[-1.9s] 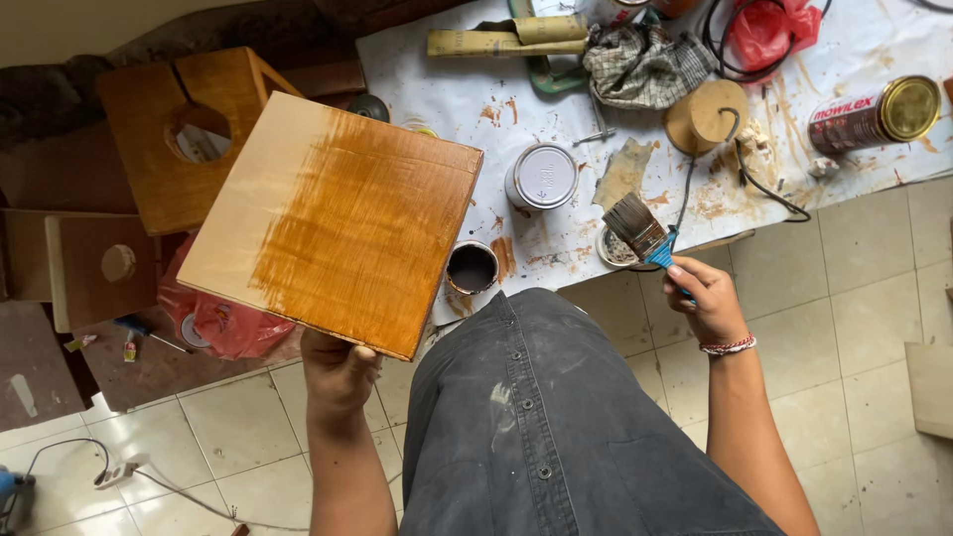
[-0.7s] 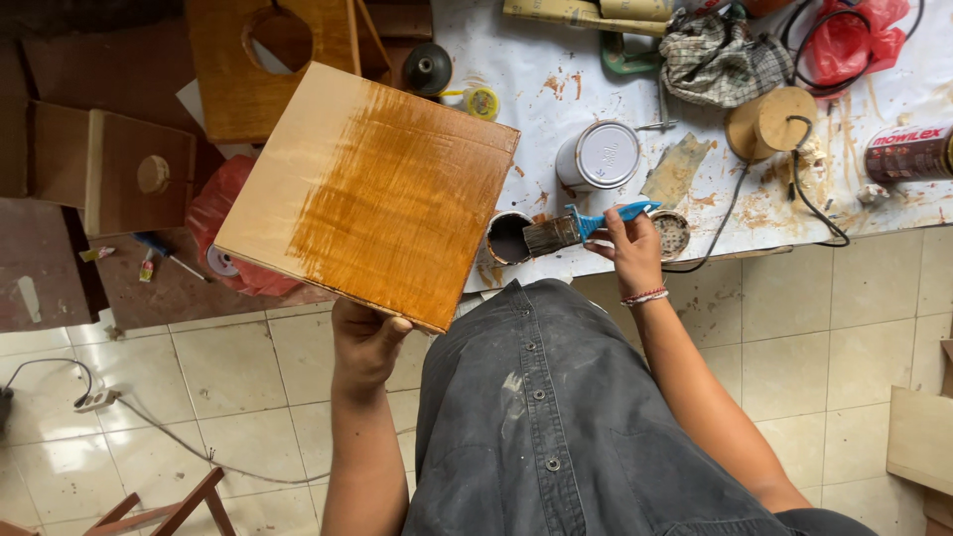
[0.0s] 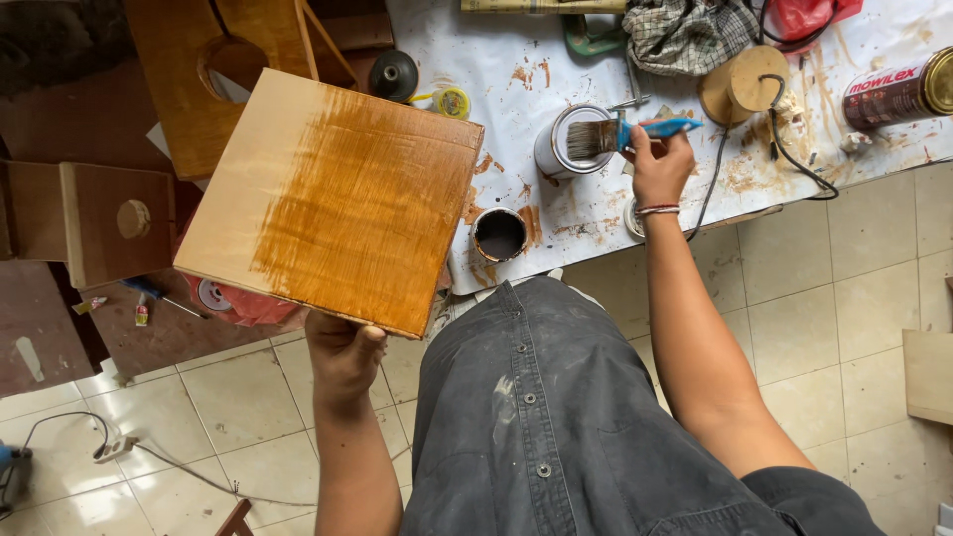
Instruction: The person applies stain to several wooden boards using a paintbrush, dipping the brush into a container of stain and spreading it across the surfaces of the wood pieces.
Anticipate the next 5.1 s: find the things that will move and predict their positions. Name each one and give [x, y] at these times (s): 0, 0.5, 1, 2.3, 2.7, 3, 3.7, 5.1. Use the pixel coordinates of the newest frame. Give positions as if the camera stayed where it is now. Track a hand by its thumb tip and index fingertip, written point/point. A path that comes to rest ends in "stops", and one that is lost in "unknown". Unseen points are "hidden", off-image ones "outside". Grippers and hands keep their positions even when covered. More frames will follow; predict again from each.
square wooden board: [337, 203] [343, 203] [346, 197] [350, 217] [375, 192] [416, 170] [382, 179] [313, 233]
blue-handled paintbrush: [622, 136] [718, 77] [813, 96] [655, 75] [697, 28] [685, 30] [729, 41] [530, 231]
left hand: [373, 332]/[372, 300] [386, 328]/[387, 322] [387, 322]/[387, 305] [393, 342]/[379, 306] [418, 312]/[404, 275] [469, 285]/[453, 261] [448, 291]/[438, 273] [378, 341]/[366, 310]
right hand: [636, 126]/[643, 127] [725, 78]/[744, 67] [830, 105]/[841, 95] [658, 89]/[648, 73] [712, 23]/[703, 25] [677, 32]/[678, 38] [741, 41]/[736, 42] [529, 230]/[533, 226]

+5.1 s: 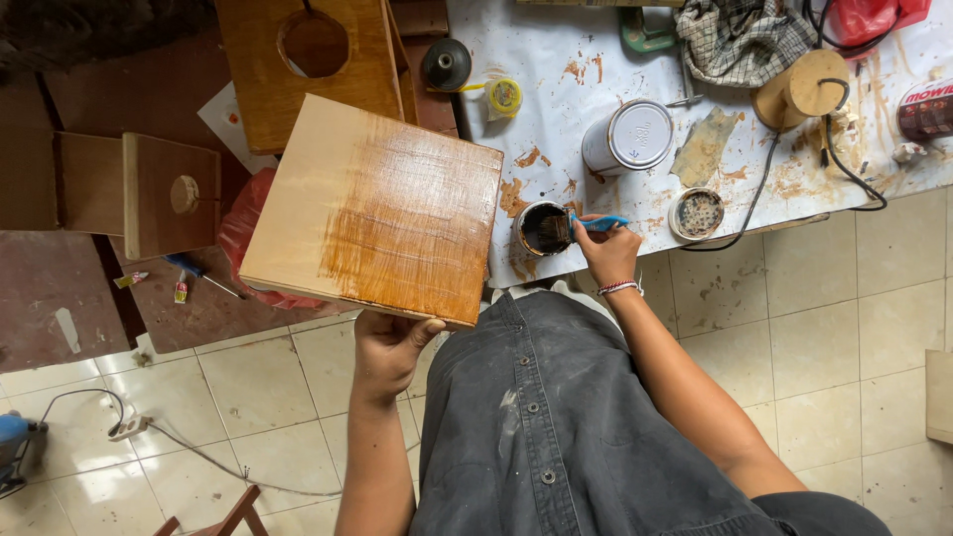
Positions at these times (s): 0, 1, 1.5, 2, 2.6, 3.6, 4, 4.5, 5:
square wooden board: [378, 211] [401, 210] [452, 204] [440, 177] [616, 218] [630, 167] [627, 177] [633, 173] [637, 173]
blue-handled paintbrush: [578, 225] [597, 231] [598, 231] [652, 219] [725, 156] [765, 190] [868, 78] [879, 39] outside
left hand: [436, 324]/[425, 292] [437, 312]/[434, 289] [375, 333]/[404, 294] [487, 313]/[482, 281] [609, 329]/[608, 323] [629, 314]/[630, 306] [630, 311]/[629, 306] [635, 315]/[635, 310] [644, 329]/[643, 303]
right hand: [577, 223]/[581, 220] [604, 227]/[607, 227] [605, 226]/[607, 226] [662, 212]/[663, 212] [729, 145]/[740, 128] [774, 181]/[790, 144] [871, 71]/[899, 41] [884, 26]/[915, 9] outside

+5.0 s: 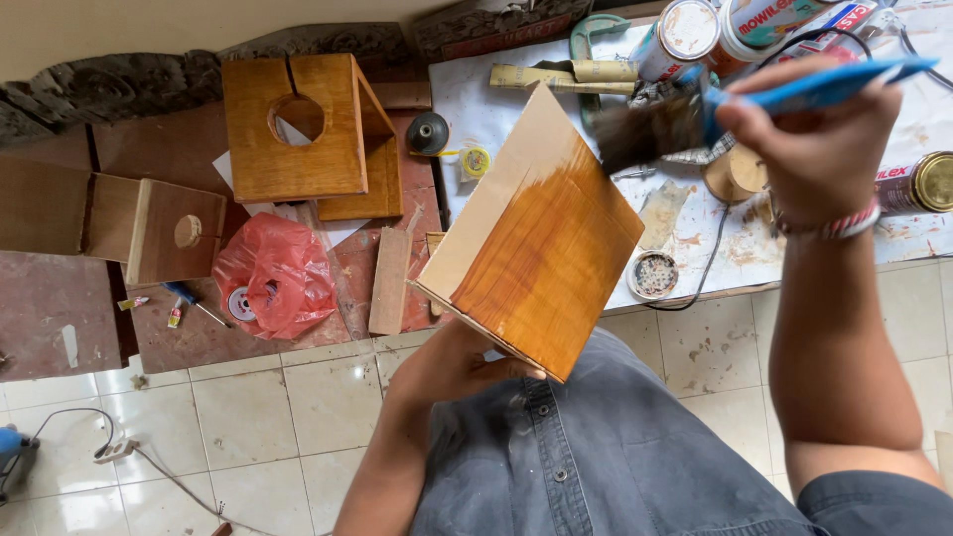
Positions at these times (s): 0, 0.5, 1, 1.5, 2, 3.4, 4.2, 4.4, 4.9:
square wooden board: [532, 238] [533, 212] [517, 212] [513, 212] [504, 209] [517, 197] [573, 229] [558, 215] [571, 243]
blue-handled paintbrush: [718, 113] [604, 282] [668, 268] [656, 273] [638, 253] [684, 214] [679, 182] [747, 49] [672, 137]
left hand: [532, 373]/[537, 350] [535, 360]/[533, 346] [540, 349]/[530, 335] [539, 348]/[540, 333] [540, 346]/[529, 337] [537, 348]/[548, 332] [571, 366]/[584, 356] [563, 358]/[572, 347] [572, 364]/[583, 359]
right hand: [717, 103]/[740, 93] [609, 276]/[619, 252] [669, 250]/[685, 223] [659, 258]/[670, 233] [642, 250]/[650, 225] [682, 205]/[694, 176] [678, 169]/[694, 139] [757, 35]/[773, 28] [662, 134]/[687, 113]

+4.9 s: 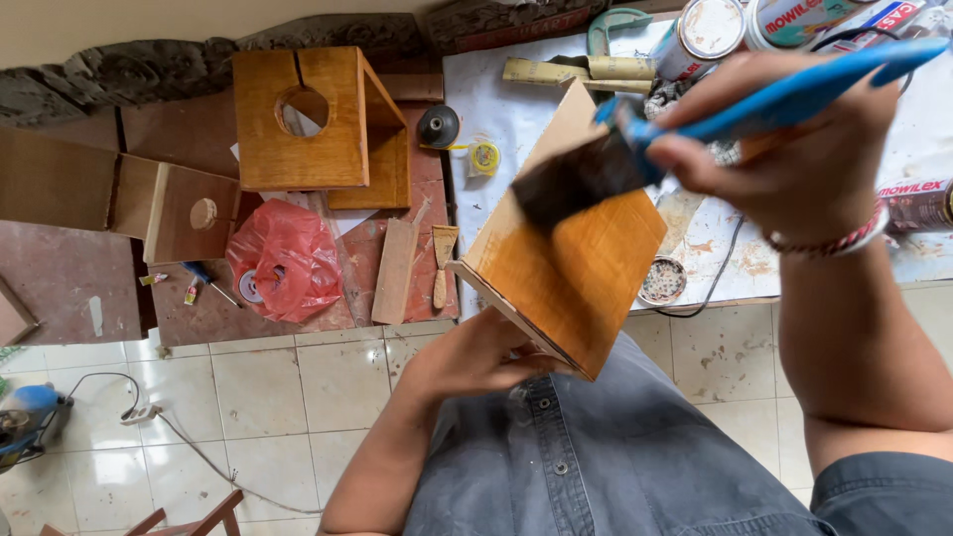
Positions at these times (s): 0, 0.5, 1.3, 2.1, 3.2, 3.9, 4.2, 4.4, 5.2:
square wooden board: [563, 246] [559, 244] [527, 207] [510, 192] [559, 270] [520, 246] [477, 250] [466, 275] [470, 265]
blue-handled paintbrush: [658, 146] [654, 136] [707, 116] [588, 243] [652, 188] [689, 84] [717, 129] [698, 164] [668, 252]
left hand: [556, 368]/[568, 363] [550, 374]/[563, 364] [545, 345]/[553, 336] [547, 329]/[554, 310] [545, 396]/[561, 387] [548, 382]/[550, 366] [530, 334]/[484, 348] [524, 332]/[503, 338] [485, 285]/[487, 313]
right hand: [648, 143]/[674, 122] [647, 123]/[677, 101] [681, 111]/[705, 93] [587, 239]/[604, 219] [644, 174]/[664, 153] [682, 70]/[702, 74] [721, 111]/[747, 107] [698, 150]/[718, 147] [673, 245]/[682, 243]

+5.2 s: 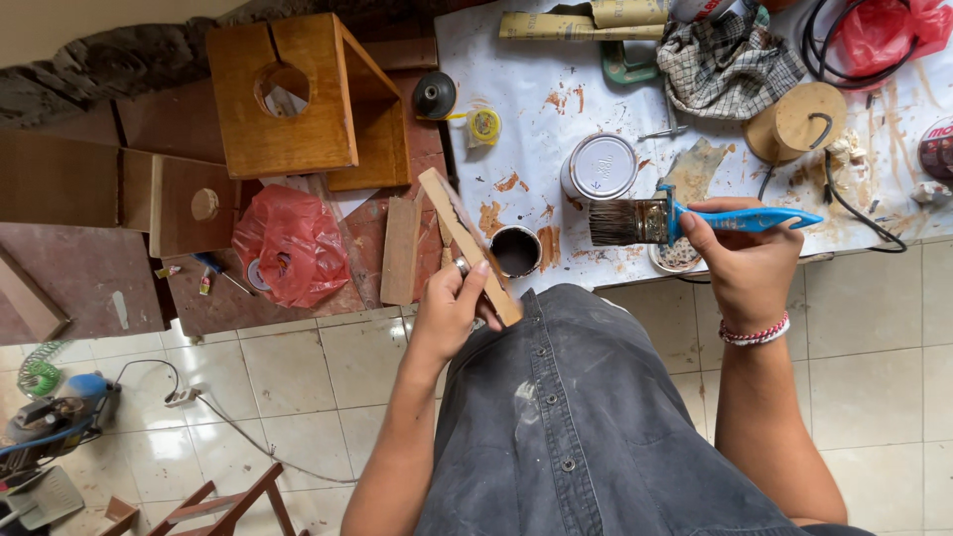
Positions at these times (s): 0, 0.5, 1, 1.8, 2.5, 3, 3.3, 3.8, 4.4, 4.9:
square wooden board: [468, 246] [458, 251] [437, 250] [472, 250] [423, 265] [406, 268] [397, 254] [420, 253] [339, 250] [334, 260]
blue-handled paintbrush: [679, 220] [670, 221] [660, 223] [638, 172] [529, 225] [553, 200] [492, 239] [535, 237] [544, 256] [531, 254]
left hand: [484, 266]/[488, 294] [458, 277]/[433, 308] [378, 281]/[400, 260] [393, 290]/[407, 255] [352, 307]/[371, 297] [344, 315]/[355, 317] [338, 305]/[358, 292] [351, 303]/[363, 280] [291, 318]/[295, 284] [286, 326]/[290, 294]
right hand: [684, 212]/[694, 209] [676, 214]/[686, 209] [666, 218]/[675, 211] [638, 166]/[651, 163] [520, 216]/[528, 219] [544, 194]/[551, 198] [493, 231]/[500, 232] [525, 228]/[531, 229] [543, 251]/[545, 251] [529, 252]/[530, 250]

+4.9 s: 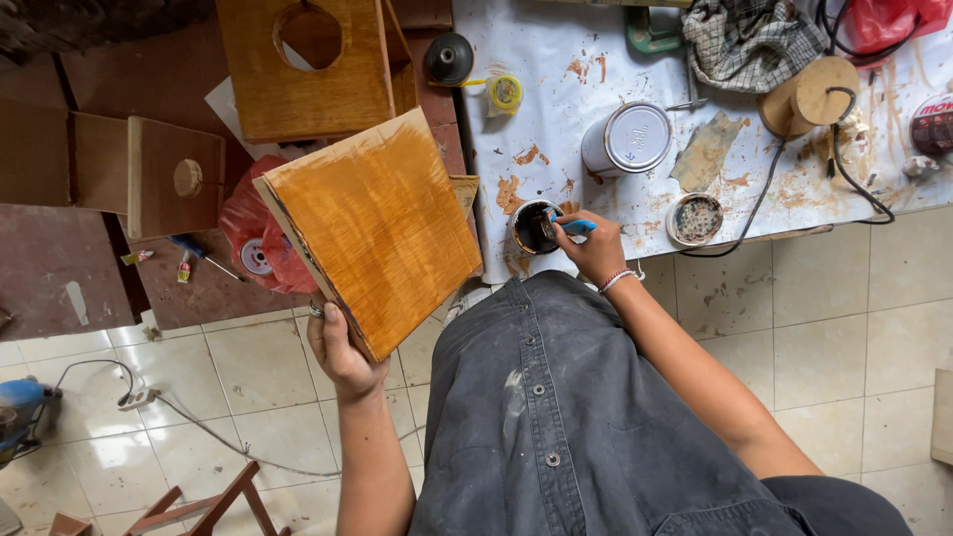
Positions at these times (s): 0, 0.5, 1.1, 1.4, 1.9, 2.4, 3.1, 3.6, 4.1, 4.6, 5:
square wooden board: [375, 231] [383, 235] [403, 224] [412, 223] [497, 258] [503, 255] [507, 223] [498, 199] [505, 195] [518, 209] [542, 223]
blue-handled paintbrush: [558, 226] [590, 221] [597, 225] [633, 210] [589, 204] [591, 217] [633, 180] [658, 175] [697, 147] [734, 103] [628, 143]
left hand: [325, 305]/[327, 269] [326, 302]/[328, 262] [343, 281]/[351, 250] [353, 271]/[364, 241] [426, 286]/[437, 297] [430, 288]/[441, 303] [424, 268]/[440, 270] [410, 252]/[426, 214] [417, 255]/[436, 220] [447, 269]/[460, 279] [475, 275]/[475, 295]
right hand: [556, 224]/[557, 223] [592, 215]/[594, 212] [596, 223]/[602, 221] [639, 206]/[643, 203] [599, 194]/[607, 185] [600, 201]/[613, 195] [643, 171]/[659, 163] [673, 160]/[687, 155] [706, 133]/[719, 127] [744, 91]/[749, 93] [638, 121]/[650, 117]

